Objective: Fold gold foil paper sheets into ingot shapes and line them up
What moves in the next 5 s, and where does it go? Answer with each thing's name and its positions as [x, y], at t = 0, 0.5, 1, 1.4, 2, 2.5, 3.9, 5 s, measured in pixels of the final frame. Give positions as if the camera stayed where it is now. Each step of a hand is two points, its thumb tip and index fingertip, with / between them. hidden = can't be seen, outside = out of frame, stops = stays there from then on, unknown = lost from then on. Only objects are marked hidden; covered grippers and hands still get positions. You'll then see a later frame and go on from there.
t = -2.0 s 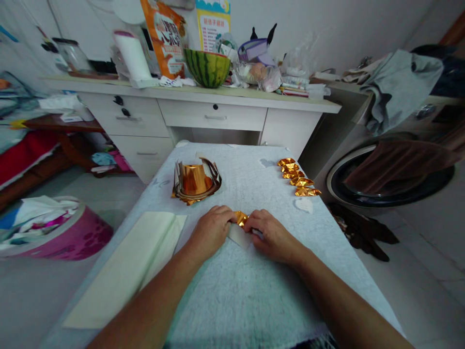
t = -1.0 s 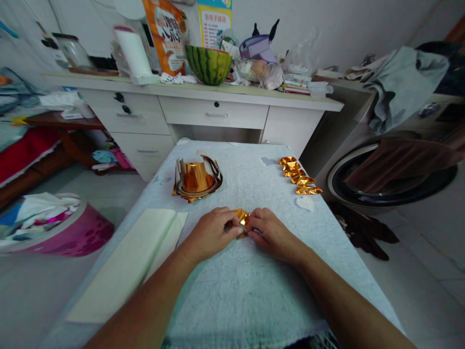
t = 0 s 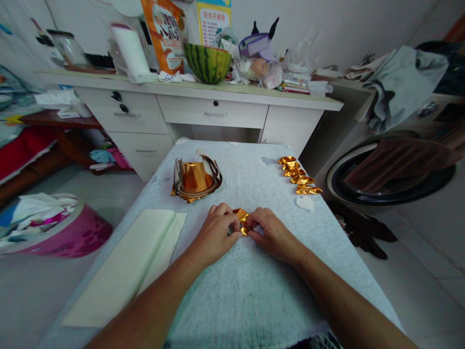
left hand: [239, 233]/[239, 232] [236, 230]/[237, 235] [237, 231]/[237, 235] [238, 229]/[238, 236] [237, 231]/[238, 232] [234, 233]/[238, 233] [224, 218]/[233, 212] [231, 228]/[238, 232]

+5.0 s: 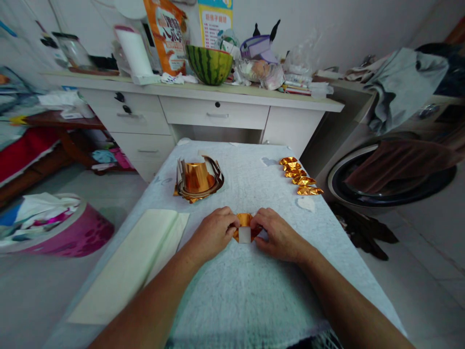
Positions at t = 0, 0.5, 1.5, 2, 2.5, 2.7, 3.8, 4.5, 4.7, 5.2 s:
left hand: [233, 228]/[240, 232] [230, 238]/[238, 235] [235, 231]/[246, 227] [234, 229]/[241, 223] [236, 224]/[233, 230] [235, 225]/[233, 227] [227, 224]/[233, 225] [231, 227]/[233, 225] [232, 225]/[235, 221] [233, 223]/[233, 221]
right hand: [261, 239]/[254, 234] [260, 236]/[250, 237] [256, 230]/[250, 230] [257, 229]/[254, 231] [253, 223]/[254, 227] [253, 221]/[255, 226] [254, 221]/[248, 225] [243, 223]/[249, 223] [244, 221]/[248, 222] [238, 223]/[249, 223]

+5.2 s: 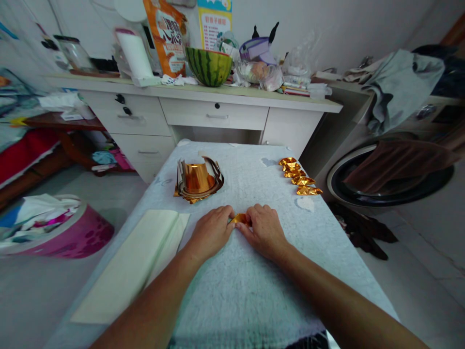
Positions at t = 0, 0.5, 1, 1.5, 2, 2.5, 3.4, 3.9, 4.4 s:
gold foil paper ingot: [241, 219] [242, 220] [243, 220] [243, 220] [244, 222] [247, 221] [248, 215] [247, 212] [249, 211]
left hand: [233, 223]/[233, 221] [231, 222]/[234, 222] [230, 223]/[233, 222] [230, 223]/[233, 221] [236, 228]/[236, 228] [244, 227]/[238, 234] [239, 224]/[238, 229] [234, 219]/[233, 227] [234, 219]/[235, 225]
right hand: [238, 223]/[248, 223] [245, 222]/[250, 219] [255, 222]/[259, 217] [256, 217]/[257, 219] [254, 225]/[255, 222] [249, 227]/[253, 228] [262, 217]/[260, 222] [262, 214]/[264, 220] [259, 218]/[263, 205]

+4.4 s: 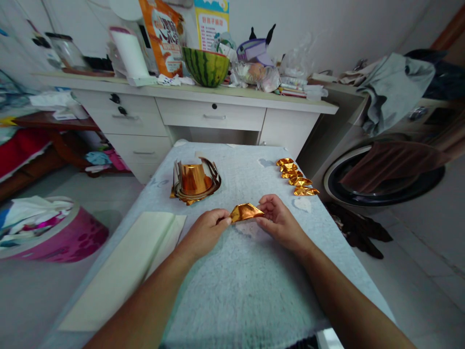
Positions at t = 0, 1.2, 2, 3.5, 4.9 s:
left hand: [231, 220]/[233, 227] [231, 216]/[237, 217] [231, 215]/[236, 213] stops
right hand: [257, 220]/[260, 206] [255, 220]/[258, 216] [256, 216]/[255, 217] [255, 217]/[251, 217] [254, 218]/[251, 219]

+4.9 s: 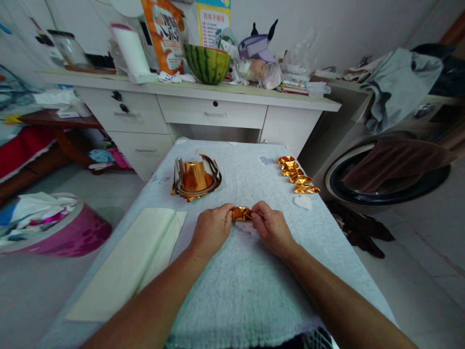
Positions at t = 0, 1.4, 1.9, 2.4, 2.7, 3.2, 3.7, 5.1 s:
gold foil paper ingot: [241, 213] [246, 209] [246, 212] [247, 212] [248, 214] [247, 213] [247, 213] [250, 210]
left hand: [230, 213]/[236, 209] [234, 208]/[233, 208] [236, 210]/[233, 211] [236, 212]/[233, 210] [237, 212]/[234, 213] [235, 210]/[232, 212] [236, 211]/[230, 211] [243, 221]/[241, 207]
right hand: [253, 215]/[251, 216] [260, 209]/[258, 203] [259, 214]/[260, 213] [260, 214]/[260, 214] [259, 215]/[261, 216] [260, 211]/[260, 215] [258, 215]/[259, 214] [258, 206]/[262, 210]

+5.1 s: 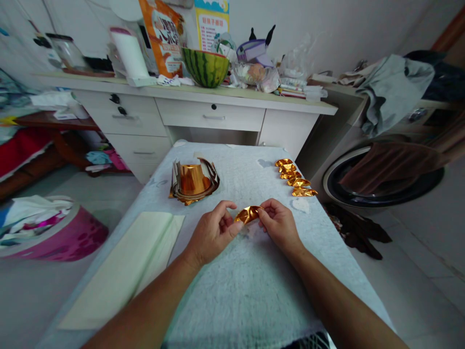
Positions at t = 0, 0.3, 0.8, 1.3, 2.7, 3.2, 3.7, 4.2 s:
gold foil paper ingot: [248, 214] [245, 215] [275, 198] [313, 198] stops
left hand: [241, 225]/[238, 210] [235, 218]/[236, 216] [241, 222]/[237, 207] [237, 223]/[239, 211] [228, 217]/[230, 211] [206, 201]/[209, 198] [187, 199]/[178, 192] [204, 203]/[204, 183]
right hand: [256, 210]/[259, 213] [254, 212]/[256, 215] [288, 195]/[287, 196] [328, 202]/[326, 202] [322, 193]/[319, 189] [239, 206]/[234, 203] [214, 208]/[202, 201] [236, 209]/[228, 206]

